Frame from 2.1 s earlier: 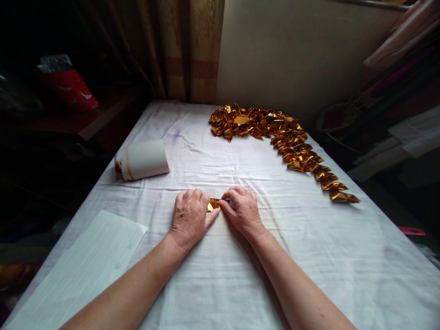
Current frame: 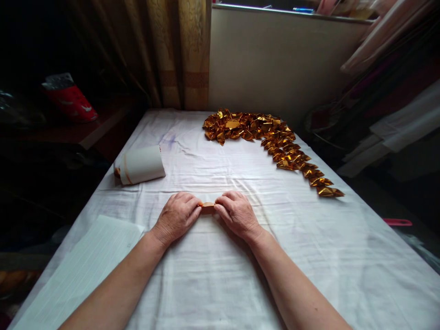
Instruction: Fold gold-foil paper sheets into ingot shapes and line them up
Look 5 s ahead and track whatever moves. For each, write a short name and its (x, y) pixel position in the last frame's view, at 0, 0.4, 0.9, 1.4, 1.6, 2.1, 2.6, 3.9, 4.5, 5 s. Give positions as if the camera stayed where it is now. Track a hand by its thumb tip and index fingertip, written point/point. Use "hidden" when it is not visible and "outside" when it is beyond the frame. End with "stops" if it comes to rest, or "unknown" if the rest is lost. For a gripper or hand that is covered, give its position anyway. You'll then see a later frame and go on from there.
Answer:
gold foil paper ingot: (208, 207) (209, 204) (208, 201) (210, 201) (207, 201) (208, 201) (214, 200) (208, 201) stops
left hand: (200, 207)/(201, 207) (201, 206)/(200, 208) (199, 203)/(198, 199) (202, 204)/(203, 201) (201, 204)/(203, 201) (196, 207)/(200, 202) (215, 217)/(215, 198) (202, 205)/(199, 200) (204, 208)/(210, 201) (204, 206)/(206, 208)
right hand: (214, 206)/(215, 206) (218, 202)/(218, 206) (218, 198)/(219, 201) (220, 198)/(215, 192) (205, 214)/(205, 196) (213, 215)/(213, 196) (212, 216)/(213, 195) (215, 214)/(214, 196) (219, 206)/(219, 209) (228, 212)/(215, 202)

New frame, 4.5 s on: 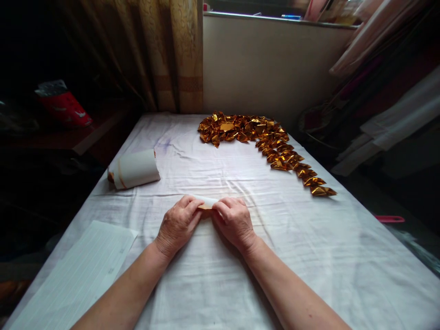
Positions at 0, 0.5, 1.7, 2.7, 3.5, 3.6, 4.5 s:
left hand: (199, 210)/(204, 204) (198, 208)/(200, 210) (203, 220)/(199, 221) (202, 222)/(200, 220) (186, 210)/(192, 209) (187, 211)/(193, 213) (198, 215)/(196, 216)
right hand: (214, 209)/(214, 212) (222, 214)/(210, 205) (205, 217)/(207, 217) (212, 207)/(207, 210) (223, 217)/(208, 203) (220, 216)/(209, 202) (221, 212)/(210, 201)

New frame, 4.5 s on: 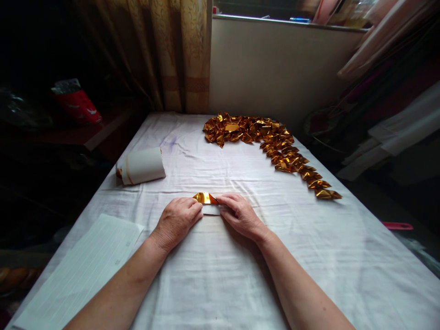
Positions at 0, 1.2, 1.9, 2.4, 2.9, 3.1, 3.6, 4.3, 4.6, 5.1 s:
left hand: (202, 213)/(199, 213) (202, 222)/(209, 210) (203, 226)/(211, 211) (202, 224)/(209, 211) (188, 209)/(192, 203) (189, 207)/(192, 204) (193, 211)/(193, 208) (194, 208)/(196, 204) (194, 208)/(196, 205) (193, 205)/(194, 204)
right hand: (224, 210)/(214, 200) (214, 207)/(214, 204) (213, 206)/(213, 204) (212, 207)/(209, 205) (208, 213)/(208, 209) (206, 216)/(207, 208) (205, 214)/(208, 206) (208, 214)/(207, 203) (210, 208)/(207, 205) (214, 203)/(212, 207)

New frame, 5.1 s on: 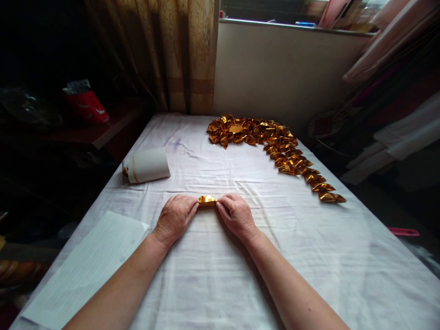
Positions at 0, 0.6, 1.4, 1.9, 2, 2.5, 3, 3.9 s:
left hand: (197, 204)/(198, 204) (197, 202)/(195, 203) (193, 204)/(193, 205) (212, 227)/(211, 203) (210, 228)/(208, 203) (208, 225)/(209, 203) (196, 228)/(198, 206) (195, 196)/(196, 199)
right hand: (218, 202)/(216, 206) (217, 202)/(216, 204) (218, 201)/(219, 204) (218, 201)/(219, 205) (218, 201)/(219, 205) (213, 210)/(206, 199) (209, 220)/(205, 202) (219, 197)/(215, 199)

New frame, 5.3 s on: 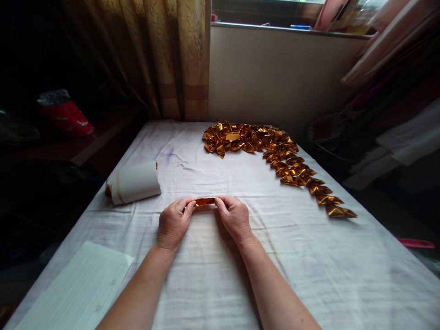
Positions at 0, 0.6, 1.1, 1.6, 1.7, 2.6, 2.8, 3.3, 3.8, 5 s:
gold foil paper ingot: (205, 202) (204, 201) (205, 202) (204, 202) (204, 202) (208, 206) (231, 195) (299, 190) stops
left hand: (193, 201)/(195, 200) (192, 201)/(194, 204) (193, 202)/(196, 204) (193, 200)/(193, 202) (193, 201)/(194, 205) (199, 203)/(196, 207) (200, 204)/(196, 210) (196, 204)/(195, 210) (196, 203)/(195, 211) (139, 192)/(140, 183)
right hand: (217, 198)/(212, 200) (215, 199)/(210, 201) (214, 200)/(209, 204) (215, 200)/(210, 204) (215, 199)/(210, 204) (221, 203)/(219, 205) (244, 195)/(242, 195) (310, 190)/(309, 190) (306, 189)/(307, 184) (257, 205)/(252, 202)

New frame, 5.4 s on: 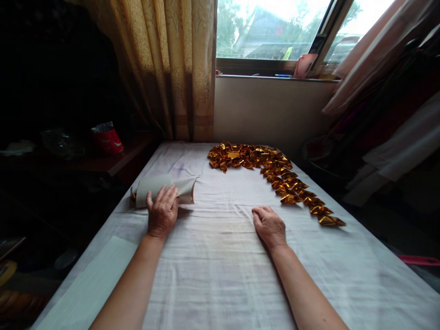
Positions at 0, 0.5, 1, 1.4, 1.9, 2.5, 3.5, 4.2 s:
white-backed gold foil sheet: (179, 190) (192, 191) (224, 216) (225, 217) (227, 218) (234, 212) (216, 227) (226, 220)
white-backed gold foil sheet: hidden hidden (187, 198) (187, 198) (184, 199) (182, 176) (157, 189) (157, 189)
left hand: (177, 198)/(180, 190) (188, 199)/(190, 188) (220, 224)/(223, 214) (222, 227)/(223, 215) (211, 211)/(211, 201) (180, 169)/(178, 170) (203, 210)/(201, 202) (217, 235)/(221, 232)
right hand: (256, 213)/(251, 210) (253, 210)/(249, 208) (239, 213)/(238, 205) (241, 214)/(237, 210) (244, 211)/(242, 212) (252, 207)/(249, 210) (235, 224)/(226, 220) (249, 219)/(242, 215)

